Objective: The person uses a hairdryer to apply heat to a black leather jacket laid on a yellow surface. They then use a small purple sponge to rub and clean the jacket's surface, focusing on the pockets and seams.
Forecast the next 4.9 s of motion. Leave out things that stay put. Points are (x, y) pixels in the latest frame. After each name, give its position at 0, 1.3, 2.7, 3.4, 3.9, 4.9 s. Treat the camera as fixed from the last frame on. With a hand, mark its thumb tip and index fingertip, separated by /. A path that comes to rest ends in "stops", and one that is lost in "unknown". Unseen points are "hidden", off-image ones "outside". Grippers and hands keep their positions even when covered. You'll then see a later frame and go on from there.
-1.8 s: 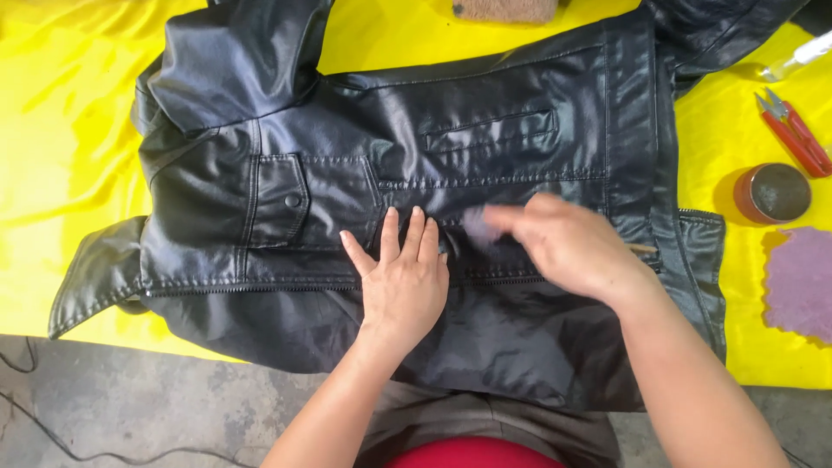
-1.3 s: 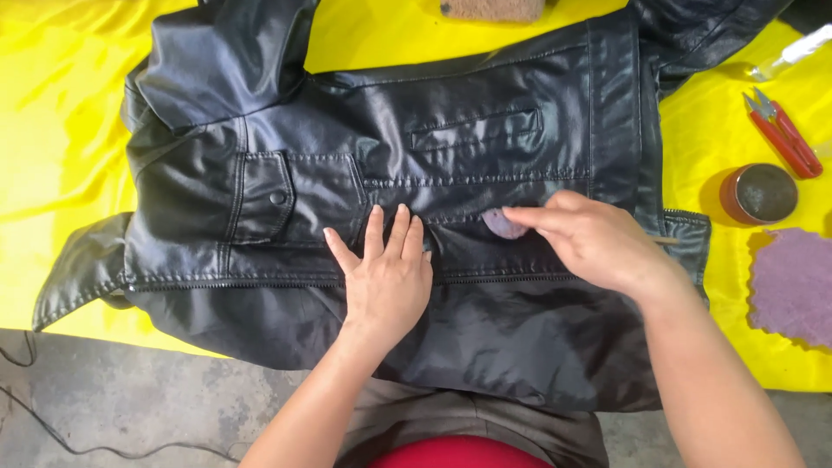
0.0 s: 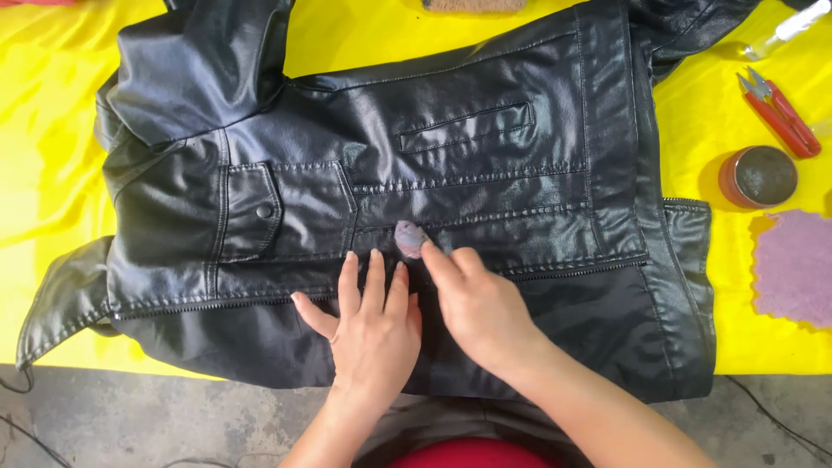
purple sponge applicator on a wooden stick: (411, 239) (442, 232) (479, 222) (394, 228) (471, 220) (503, 208)
left hand: (409, 291)/(400, 270) (405, 295)/(401, 269) (401, 299)/(397, 275) (404, 296)/(398, 270) (405, 295)/(400, 273) (352, 215)/(364, 200)
right hand: (446, 283)/(432, 247) (460, 281)/(454, 238) (497, 266)/(494, 229) (417, 278)/(407, 235) (493, 265)/(487, 228) (519, 254)/(512, 219)

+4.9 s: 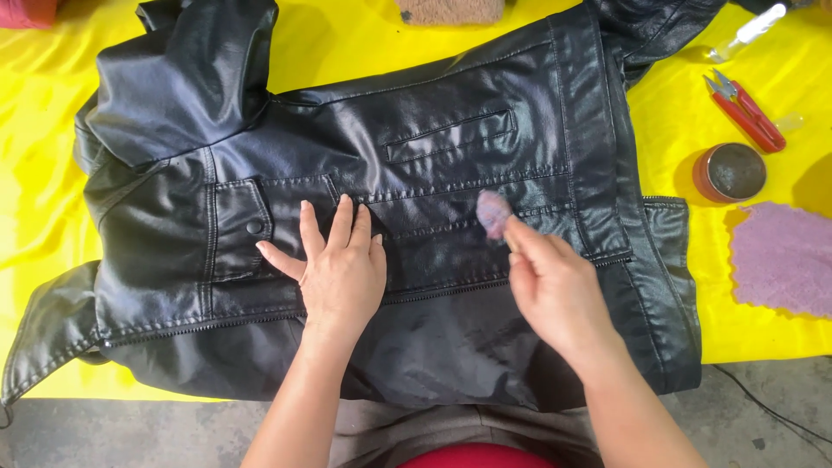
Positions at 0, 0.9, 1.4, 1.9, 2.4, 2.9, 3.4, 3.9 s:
purple sponge applicator on a wooden stick: (494, 213) (457, 262) (456, 272) (445, 270) (441, 262) (449, 273) (489, 253) (745, 175)
left hand: (346, 227)/(356, 212) (441, 261)/(454, 249) (449, 285)/(436, 268) (443, 282)/(429, 271) (449, 283)/(436, 257) (440, 281)/(447, 262) (458, 274)/(458, 238) (400, 227)/(413, 210)
right hand: (512, 258)/(503, 224) (486, 306)/(468, 267) (482, 308)/(476, 265) (489, 295)/(466, 275) (475, 290)/(459, 270) (474, 309)/(461, 255) (522, 289)/(515, 242) (770, 204)/(765, 171)

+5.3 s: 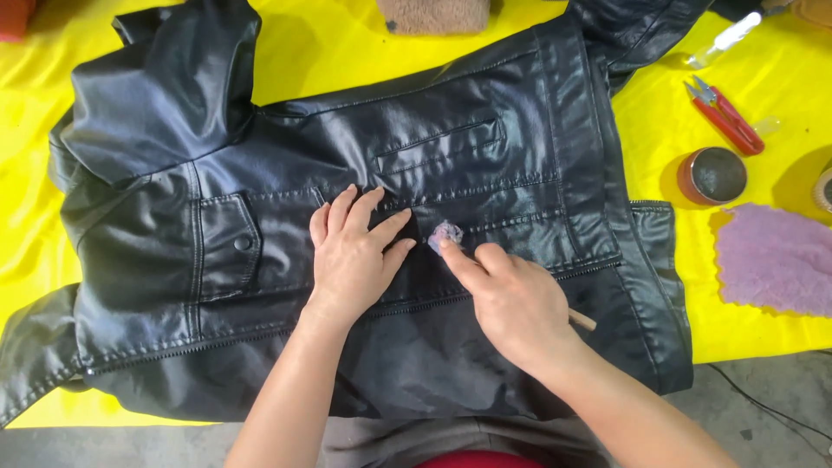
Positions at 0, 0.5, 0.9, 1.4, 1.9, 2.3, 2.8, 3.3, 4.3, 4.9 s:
purple sponge applicator on a wooden stick: (446, 238) (524, 224) (483, 228) (542, 216) (520, 225) (718, 176) (721, 178) (556, 218) (508, 227) (524, 226)
right hand: (482, 275)/(449, 245) (558, 262)/(528, 226) (521, 263)/(487, 228) (575, 250)/(548, 216) (557, 257)/(528, 221) (733, 219)/(725, 177) (745, 207)/(733, 176) (593, 259)/(559, 210) (540, 266)/(517, 227) (556, 260)/(535, 222)

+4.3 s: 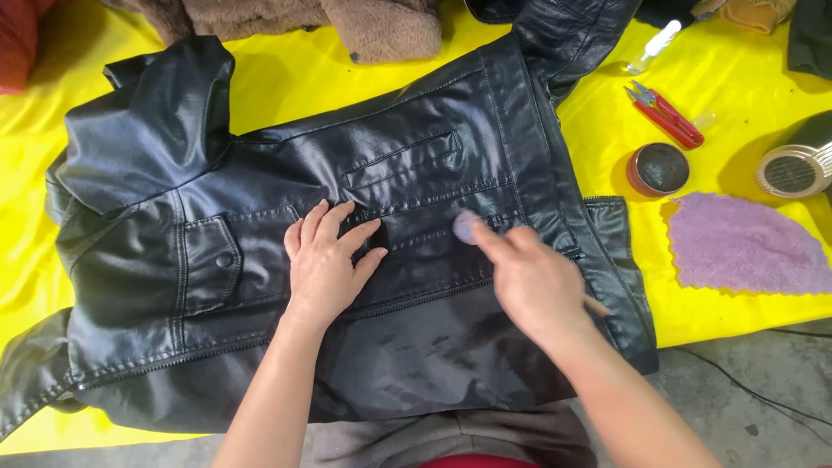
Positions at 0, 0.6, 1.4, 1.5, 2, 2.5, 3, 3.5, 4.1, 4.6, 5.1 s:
purple sponge applicator on a wooden stick: (467, 226) (482, 225) (669, 166) (667, 163) (559, 188) (506, 214) (677, 165) (634, 170) (524, 212) (571, 197) (638, 168)
left hand: (379, 252)/(375, 228) (380, 253)/(374, 228) (378, 249)/(375, 223) (378, 250)/(376, 224) (378, 250)/(375, 225) (380, 253)/(375, 229) (378, 249)/(375, 224) (379, 250)/(374, 224) (380, 252)/(374, 228) (386, 255)/(382, 230) (466, 266)/(464, 235)
right hand: (500, 260)/(474, 226) (513, 254)/(491, 220) (693, 191)/(682, 166) (689, 189)/(677, 163) (594, 219)/(559, 185) (535, 244)/(509, 214) (704, 191)/(692, 165) (659, 209)/(633, 167) (562, 241)/(533, 209) (602, 231)/(578, 196) (663, 204)/(642, 174)

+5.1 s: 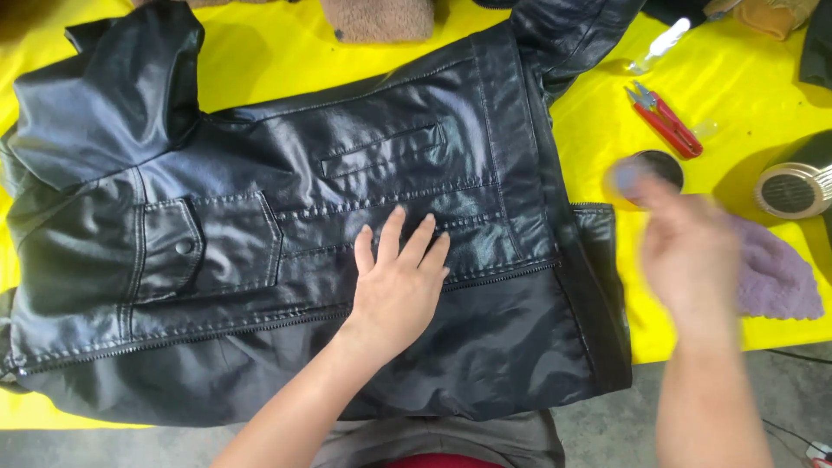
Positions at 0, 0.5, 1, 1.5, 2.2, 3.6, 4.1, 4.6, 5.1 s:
purple sponge applicator on a wooden stick: (630, 178) (494, 204) (496, 226) (489, 210) (504, 238) (475, 208) (466, 219) (659, 169) (658, 174)
left hand: (442, 269)/(443, 236) (450, 266)/(450, 226) (447, 267)/(450, 225) (447, 268)/(449, 226) (447, 267)/(449, 226) (448, 267)/(444, 223) (450, 268)/(440, 221) (454, 262)/(442, 215) (453, 262)/(441, 214)
right hand: (653, 218)/(634, 185) (536, 222)/(499, 204) (536, 226)/(499, 220) (528, 221)/(490, 208) (539, 236)/(501, 229) (516, 225)/(482, 201) (506, 234)/(473, 215) (691, 203)/(673, 166) (694, 206)/(673, 170)

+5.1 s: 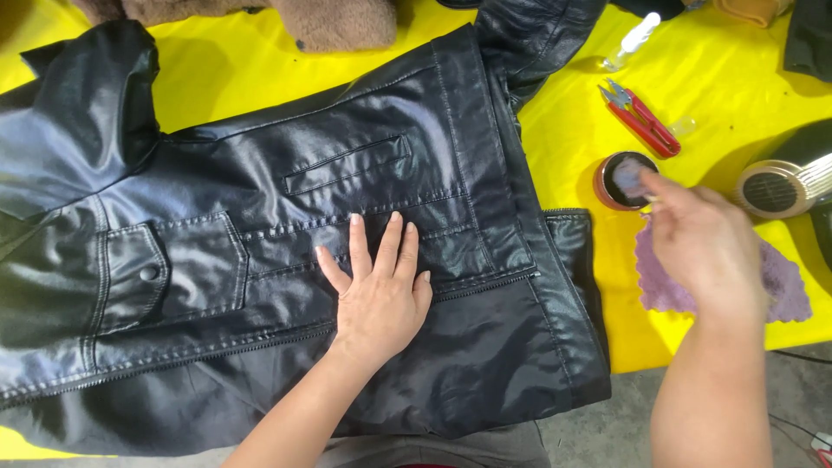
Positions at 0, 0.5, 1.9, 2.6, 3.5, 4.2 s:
purple sponge applicator on a wooden stick: (633, 177) (478, 239) (412, 284) (397, 263) (418, 281) (439, 247)
left hand: (424, 276)/(410, 228) (425, 278)/(410, 229) (385, 280)/(377, 234) (383, 280)/(375, 234) (385, 279)/(375, 231) (288, 285)/(281, 235)
right hand: (670, 210)/(648, 172) (523, 256)/(487, 226) (443, 275)/(412, 273) (430, 265)/(400, 252) (451, 280)/(421, 271) (473, 267)/(447, 240)

